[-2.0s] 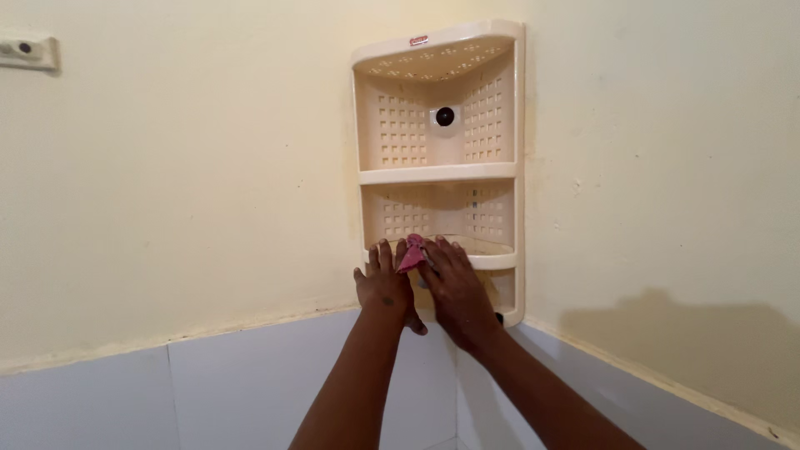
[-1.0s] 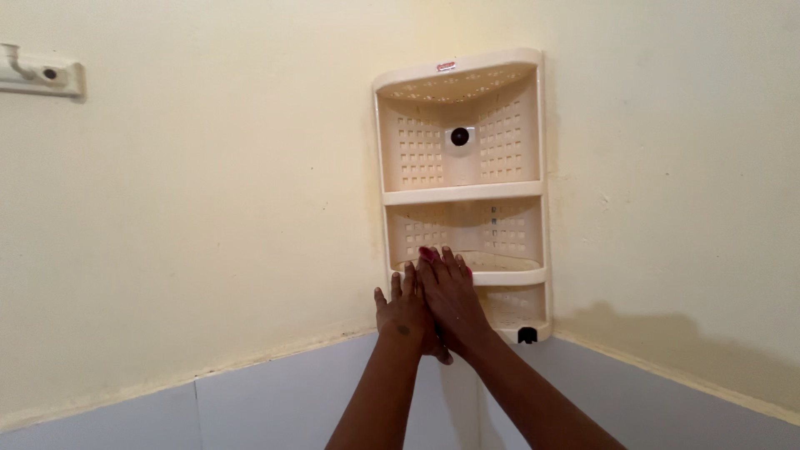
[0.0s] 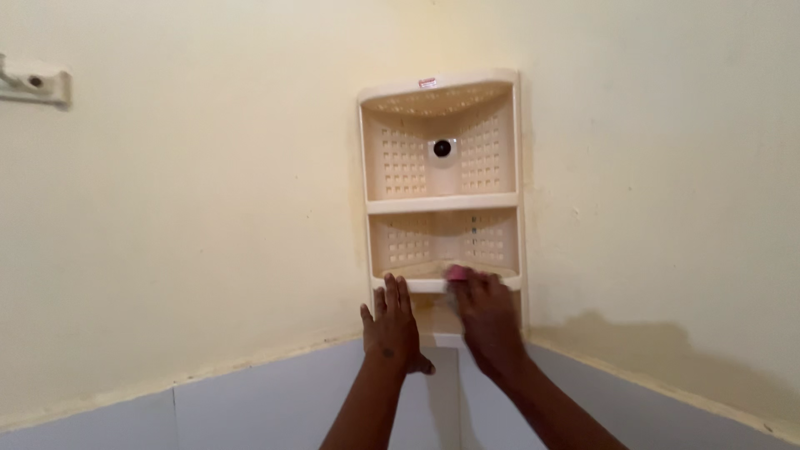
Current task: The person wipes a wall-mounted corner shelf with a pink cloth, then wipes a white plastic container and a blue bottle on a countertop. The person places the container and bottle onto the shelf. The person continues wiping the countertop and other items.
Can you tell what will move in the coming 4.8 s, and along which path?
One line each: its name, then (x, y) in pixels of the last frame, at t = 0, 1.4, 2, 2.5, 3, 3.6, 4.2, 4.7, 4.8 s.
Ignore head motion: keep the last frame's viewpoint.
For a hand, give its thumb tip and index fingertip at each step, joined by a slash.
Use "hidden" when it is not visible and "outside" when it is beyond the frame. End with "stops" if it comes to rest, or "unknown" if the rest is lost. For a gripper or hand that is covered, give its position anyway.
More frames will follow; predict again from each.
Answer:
pink patterned cloth: (458, 276) (466, 318) (413, 311) (427, 315) (422, 298) (431, 303) (442, 309) (404, 307) (424, 307)
left hand: (431, 376)/(399, 278) (476, 332)/(455, 299) (447, 327)/(415, 302) (464, 329)/(426, 304) (464, 310)/(438, 303) (482, 303)/(477, 300) (481, 318)/(467, 320) (458, 315)/(422, 311) (487, 318)/(444, 307)
right hand: (471, 306)/(457, 272) (468, 325)/(486, 341) (484, 382)/(476, 315) (488, 391)/(476, 318) (495, 387)/(480, 315) (490, 386)/(482, 312) (488, 386)/(482, 342) (491, 381)/(475, 310) (491, 384)/(480, 336)

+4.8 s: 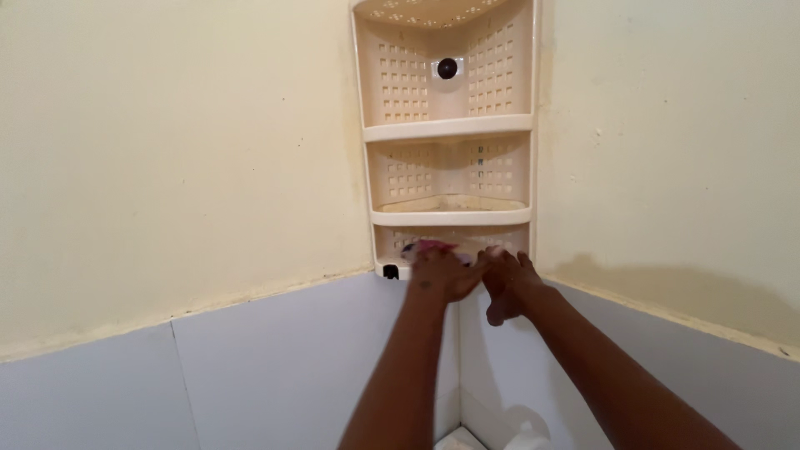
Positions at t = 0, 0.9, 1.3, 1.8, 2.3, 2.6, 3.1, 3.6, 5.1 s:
pink patterned cloth: (431, 249) (453, 254) (434, 252) (455, 244) (435, 247) (441, 241) (435, 241) (459, 241) (445, 256)
left hand: (500, 259)/(452, 249) (437, 274)/(420, 261) (409, 286)/(409, 273) (405, 301)/(404, 282) (401, 307)/(400, 280) (397, 311)/(397, 287) (392, 310)/(384, 270) (398, 313)/(384, 263) (403, 335)/(393, 256)
right hand: (500, 324)/(489, 277) (486, 264)/(490, 261) (433, 266)/(441, 270) (432, 261)/(454, 249) (415, 269)/(435, 265) (416, 268)/(437, 258) (413, 269)/(428, 240) (431, 285)/(453, 245) (412, 278)/(431, 259)

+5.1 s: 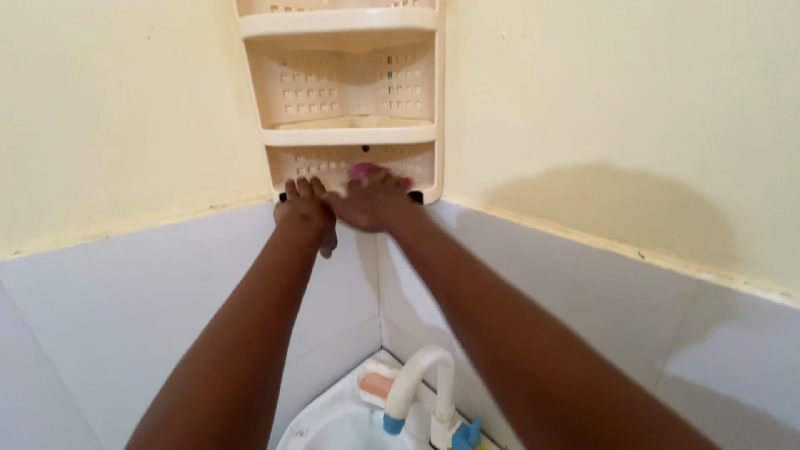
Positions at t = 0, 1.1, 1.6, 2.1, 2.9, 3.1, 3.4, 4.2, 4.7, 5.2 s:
pink patterned cloth: (366, 174) (380, 175) (316, 175) (382, 169) (369, 194) (386, 187) (404, 203) (404, 74) (413, 178) (385, 339)
left hand: (325, 255)/(313, 176) (328, 261)/(307, 176) (322, 265)/(308, 188) (326, 267)/(301, 180) (327, 284)/(300, 197) (330, 288)/(305, 203) (324, 298)/(300, 214) (337, 197)/(311, 105) (372, 246)/(347, 162) (346, 376)/(323, 297)
right hand: (329, 197)/(354, 178) (371, 204)/(377, 188) (304, 197)/(313, 208) (369, 201)/(386, 172) (387, 227)/(384, 213) (395, 217)/(397, 205) (414, 243)/(417, 223) (408, 94)/(406, 82) (408, 200)/(404, 190) (375, 318)/(381, 313)

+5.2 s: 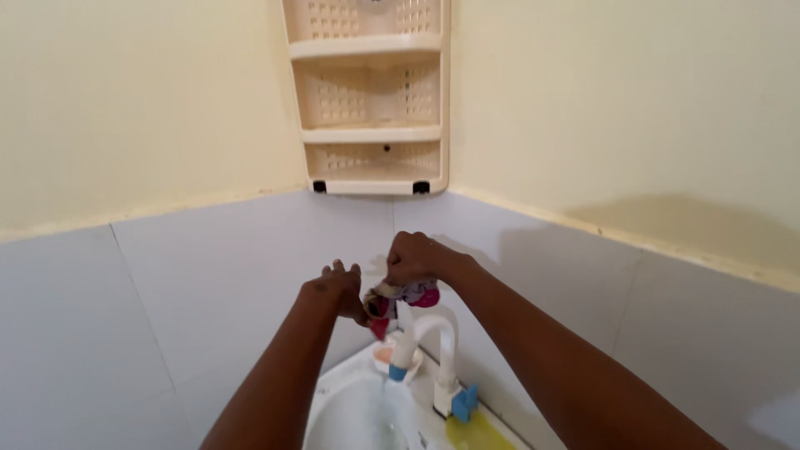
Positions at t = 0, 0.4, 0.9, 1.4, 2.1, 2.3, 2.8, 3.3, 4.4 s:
pink patterned cloth: (400, 300) (359, 324) (286, 351) (251, 397) outside hidden hidden hidden hidden
left hand: (367, 330)/(352, 268) (346, 349)/(335, 308) (261, 345)/(264, 329) (209, 435)/(206, 394) unknown
right hand: (392, 282)/(398, 280) (355, 324)/(357, 312) (275, 371)/(293, 298) (215, 388)/(234, 374) unknown

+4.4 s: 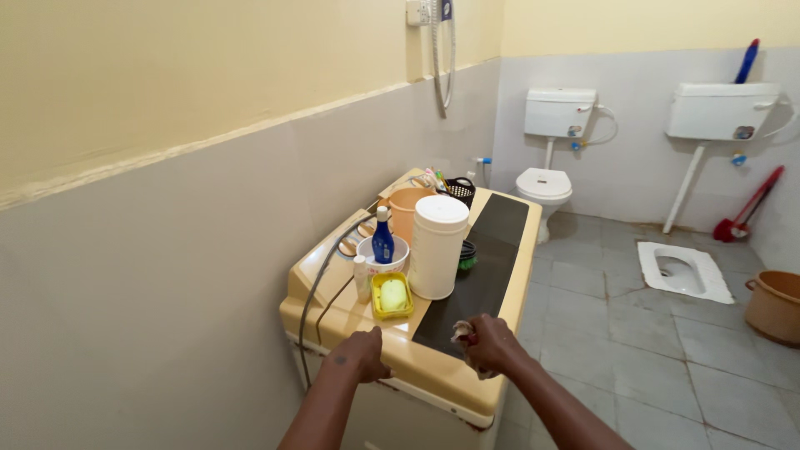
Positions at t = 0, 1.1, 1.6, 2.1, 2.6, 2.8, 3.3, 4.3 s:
pink patterned cloth: (469, 345) (468, 234) (464, 227) (459, 229) (459, 241) (456, 235) (486, 231) (482, 232)
white lidded plastic container: (438, 246) (450, 268) (446, 271) (442, 264) (447, 273) (444, 269) (451, 263) (455, 273)
left hand: (391, 378)/(372, 344) (469, 265)/(461, 198) (469, 278)/(436, 214) (472, 275)/(441, 215) (469, 270)/(457, 221) (470, 273)/(465, 228) (465, 276)/(471, 224) (481, 280)/(466, 222)
right hand: (462, 345)/(465, 338) (465, 239)/(464, 223) (457, 227)/(461, 219) (457, 231)/(458, 216) (462, 247)/(460, 234) (458, 243)/(456, 227) (484, 247)/(492, 242) (479, 233)/(489, 226)

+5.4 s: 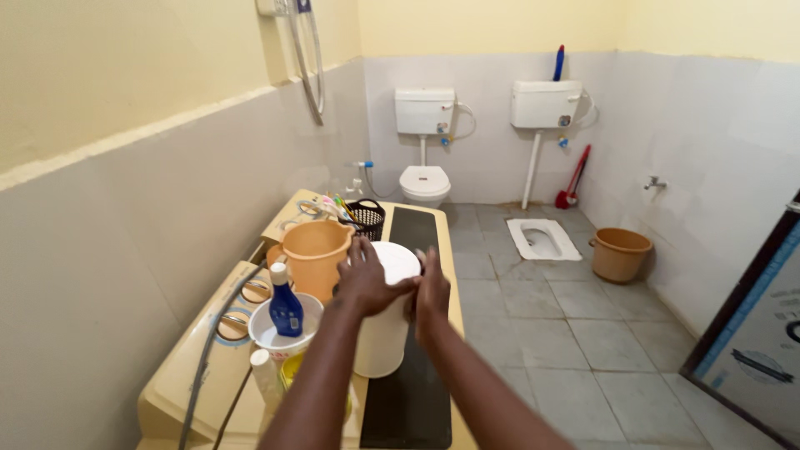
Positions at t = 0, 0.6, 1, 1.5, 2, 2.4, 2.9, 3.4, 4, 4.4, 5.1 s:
pink patterned cloth: (419, 267) (390, 245) (406, 250) (415, 299) (367, 250) (394, 247) (382, 328) (383, 244) (392, 257) (388, 251) (346, 247)
white lidded plastic container: (382, 312) (379, 318) (372, 318) (385, 308) (370, 323) (363, 317) (356, 300) (363, 306) (354, 309) (349, 308) (347, 314)
left hand: (419, 284)/(359, 239) (397, 268)/(356, 267) (401, 295)/(381, 236) (423, 278)/(365, 237) (372, 279)/(356, 240) (367, 286)/(340, 240) (382, 284)/(327, 238) (385, 277)/(342, 233) (368, 314)/(333, 246) (354, 312)/(349, 234) (361, 303)/(336, 239)
right hand: (431, 255)/(413, 272) (405, 229)/(396, 245) (416, 244)/(410, 250) (422, 272)/(413, 287) (377, 252)/(370, 243) (404, 249)/(402, 244) (380, 315)/(390, 323) (393, 240)/(397, 230) (400, 254)/(387, 268) (399, 252)/(391, 257) (357, 241)/(350, 231)

